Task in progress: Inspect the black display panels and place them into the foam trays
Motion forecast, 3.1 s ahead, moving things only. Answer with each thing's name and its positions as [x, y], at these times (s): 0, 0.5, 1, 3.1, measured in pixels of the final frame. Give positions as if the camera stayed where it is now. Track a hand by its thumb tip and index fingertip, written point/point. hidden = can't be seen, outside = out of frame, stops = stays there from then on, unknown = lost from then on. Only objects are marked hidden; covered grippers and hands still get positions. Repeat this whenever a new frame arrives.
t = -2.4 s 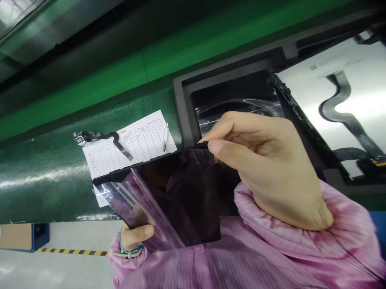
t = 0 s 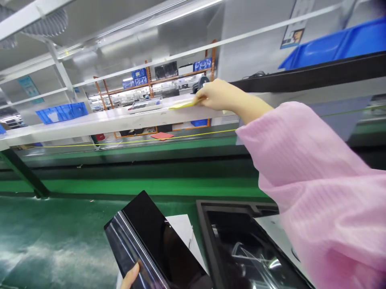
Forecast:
black display panel: hidden [159, 254] [173, 269] hidden
yellow sticker sheet: [184, 104] [214, 178] [228, 245] [225, 245]
right hand: [200, 101]/[196, 101] [248, 199]/[236, 201] [235, 243]/[221, 227] [231, 213]/[229, 217]

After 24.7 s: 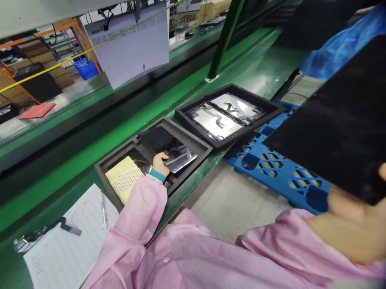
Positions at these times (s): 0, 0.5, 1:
smudged black display panel: [198, 131] [208, 133] [111, 202]

